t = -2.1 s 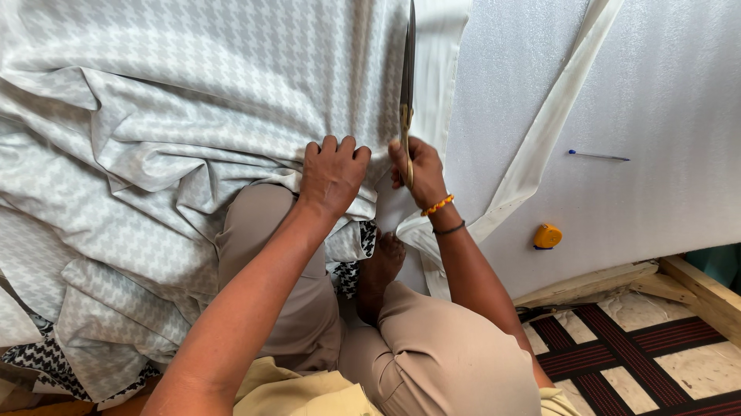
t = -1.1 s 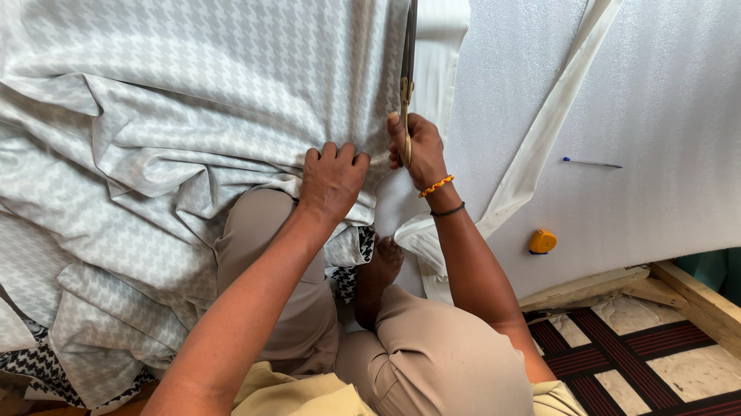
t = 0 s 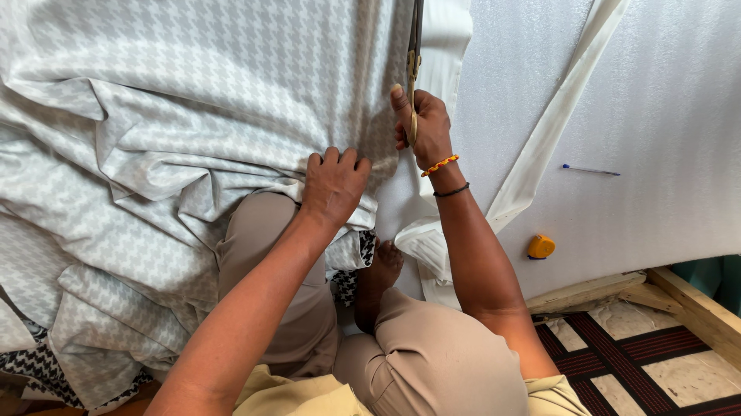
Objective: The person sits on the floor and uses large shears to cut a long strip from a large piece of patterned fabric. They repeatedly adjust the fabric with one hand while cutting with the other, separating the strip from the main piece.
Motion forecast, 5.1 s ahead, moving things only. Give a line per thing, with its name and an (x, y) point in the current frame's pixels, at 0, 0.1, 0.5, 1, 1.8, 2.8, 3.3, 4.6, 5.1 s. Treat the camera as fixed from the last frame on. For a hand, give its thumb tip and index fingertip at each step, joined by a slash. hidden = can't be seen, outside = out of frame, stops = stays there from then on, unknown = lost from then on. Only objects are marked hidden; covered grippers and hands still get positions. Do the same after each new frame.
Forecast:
large brass-handled shears: (413, 64) (414, 63) (412, 65) (416, 38) (416, 19) (418, 7) (420, 5) outside (462, 90)
large houndstooth fabric: (211, 134) (210, 134) (209, 131) (208, 133) (205, 131) (205, 130) (201, 129) (197, 126) (180, 114)
left hand: (351, 177)/(358, 170) (351, 177)/(358, 171) (351, 177)/(357, 173) (352, 177)/(357, 171) (348, 179)/(353, 174) (347, 182)/(355, 176) (344, 183)/(353, 176) (343, 184)/(351, 177) (191, 117)/(176, 82)
right hand: (394, 86)/(402, 117) (395, 86)/(400, 117) (397, 90)/(399, 118) (399, 47)/(403, 84) (397, 10)/(398, 51) outside/(396, 26) outside/(401, 5) outside (416, 123)/(443, 135)

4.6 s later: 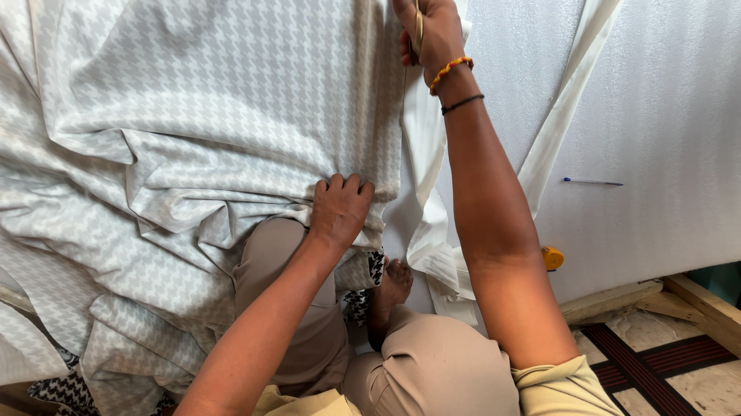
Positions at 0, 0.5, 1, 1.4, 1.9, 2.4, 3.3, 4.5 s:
large brass-handled shears: (418, 21) (467, 106) (476, 108) (492, 167) (492, 196) (453, 135) (471, 180) (384, 161)
large houndstooth fabric: (218, 154) (201, 142) (167, 113) (145, 86) (137, 65) (140, 69) (155, 75) (189, 144)
white fabric edge strip: (425, 162) (425, 162) (442, 126) (446, 125) (434, 148) (426, 142) (426, 162) (435, 175)
left hand: (355, 201)/(362, 194) (211, 145)/(198, 114) (166, 144)/(179, 140) (175, 186)/(191, 176) (210, 239)/(219, 224) (320, 167)/(318, 151) (372, 225)/(371, 217) (357, 188)/(341, 124)
right hand: outside/(394, 14) (423, 140)/(450, 150) (442, 152)/(458, 154) (463, 201)/(475, 202) (470, 230)/(484, 232) (436, 169)/(452, 176) (447, 208)/(467, 215) (370, 191)/(374, 204)

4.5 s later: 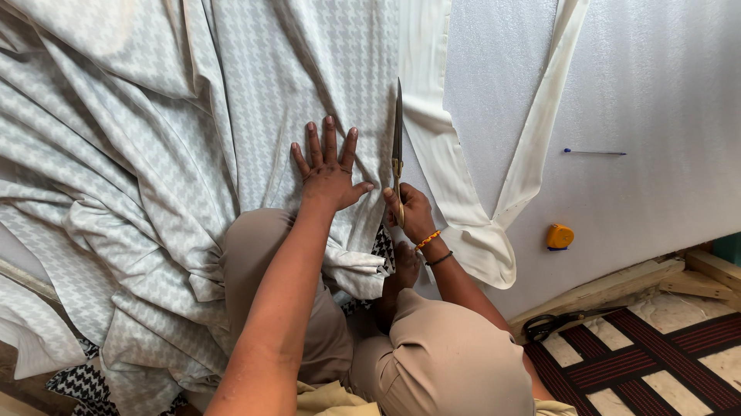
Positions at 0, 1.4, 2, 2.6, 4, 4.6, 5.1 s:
large brass-handled shears: (397, 159) (401, 136) (402, 135) (404, 114) (403, 85) (405, 64) (406, 45)
right hand: (385, 188)/(389, 203) (390, 164)/(395, 184) (387, 163)/(393, 183) (389, 140)/(396, 164) (390, 108)/(393, 132) (388, 87)/(395, 116) (394, 66)/(400, 98)

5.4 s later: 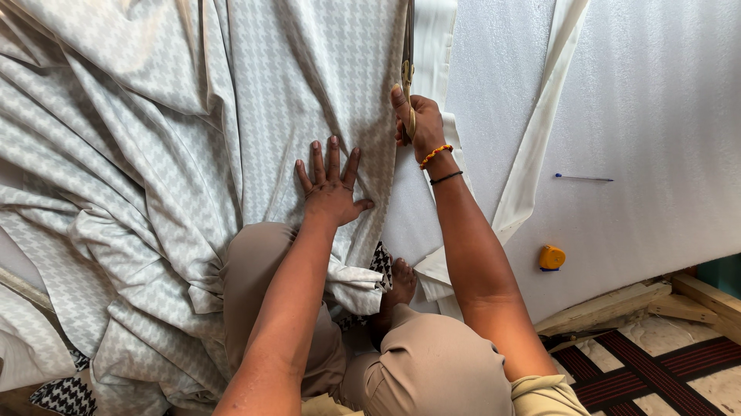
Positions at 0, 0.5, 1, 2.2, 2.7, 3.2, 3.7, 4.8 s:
large brass-handled shears: (408, 69) (406, 64) (407, 51) (407, 38) (408, 28) (408, 31) (406, 29) (411, 59)
left hand: (372, 204)/(356, 147) (372, 205)/(354, 149) (370, 208)/(353, 152) (370, 212)/(353, 159) (368, 217)/(352, 164) (369, 225)/(352, 174) (367, 231)/(349, 182) (364, 233)/(347, 184)
right hand: (395, 87)/(398, 114) (395, 81)/(395, 109) (391, 65)/(395, 95) (391, 49)/(398, 83) (398, 41)/(400, 77) (394, 36)/(404, 74) (395, 36)/(399, 73) (389, 94)/(406, 115)

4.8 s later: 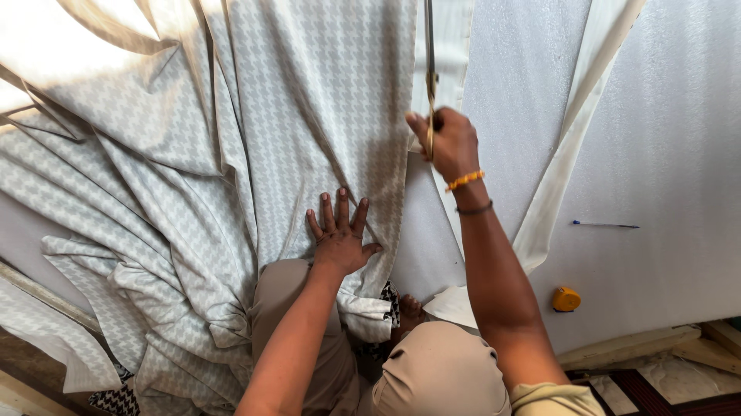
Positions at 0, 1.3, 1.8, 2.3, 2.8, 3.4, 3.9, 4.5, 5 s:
large brass-handled shears: (431, 79) (458, 70) (510, 114) (539, 188) (545, 176) (585, 215) (517, 50) (467, 88) (478, 159)
large houndstooth fabric: (232, 183) outside outside (109, 26) (130, 52) (148, 79) (172, 95) (154, 131) (164, 152)
white fabric edge strip: (445, 196) (455, 148) (486, 153) (462, 153) (464, 160) (479, 182) (456, 192) (456, 192) (426, 176)
left hand: (382, 247)/(365, 198) (190, 139)/(164, 138) (54, 227)/(51, 240) (86, 275)/(58, 286) (319, 195)/(322, 193) (371, 253)/(362, 248) (143, 112)/(110, 115) (100, 188)/(64, 175) (332, 197)/(337, 195)
right hand: (407, 116)/(424, 135) (450, 110)/(463, 113) (486, 157)/(501, 154) (516, 223)/(529, 221) (522, 215)/(534, 211) (552, 247)/(569, 258) (479, 92)/(500, 103) (447, 132)/(471, 141) (463, 187)/(484, 194)

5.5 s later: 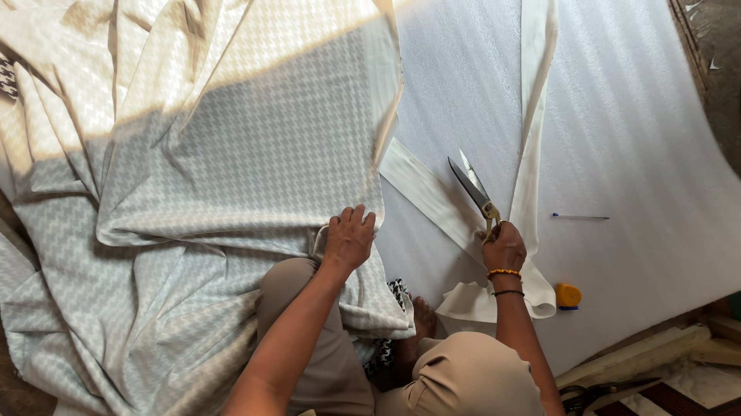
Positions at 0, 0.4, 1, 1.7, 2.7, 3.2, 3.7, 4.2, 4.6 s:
large brass-handled shears: (484, 205) (500, 226) (477, 293) (408, 282) (402, 234) (401, 232) (400, 234) (400, 219) (399, 213)
large houndstooth fabric: (208, 191) (212, 202) (222, 214) (226, 226) (234, 237) stops
white fabric edge strip: (428, 194) (438, 210) (419, 235) (425, 235) stops
left hand: (371, 235)/(370, 217) (365, 234)/(368, 229) (378, 248)/(373, 245) (375, 253)/(371, 247) (381, 260)/(379, 254) (385, 258)/(381, 253) (387, 258)/(381, 254) (378, 262)/(380, 255) (377, 261)/(379, 257)
right hand: (484, 229)/(497, 230) (496, 253)/(512, 258) (467, 326)/(480, 327) (407, 305)/(407, 317) (394, 257)/(391, 268) (392, 255)/(394, 272) (390, 256)/(395, 274) (392, 242)/(390, 253) (391, 232)/(391, 248)

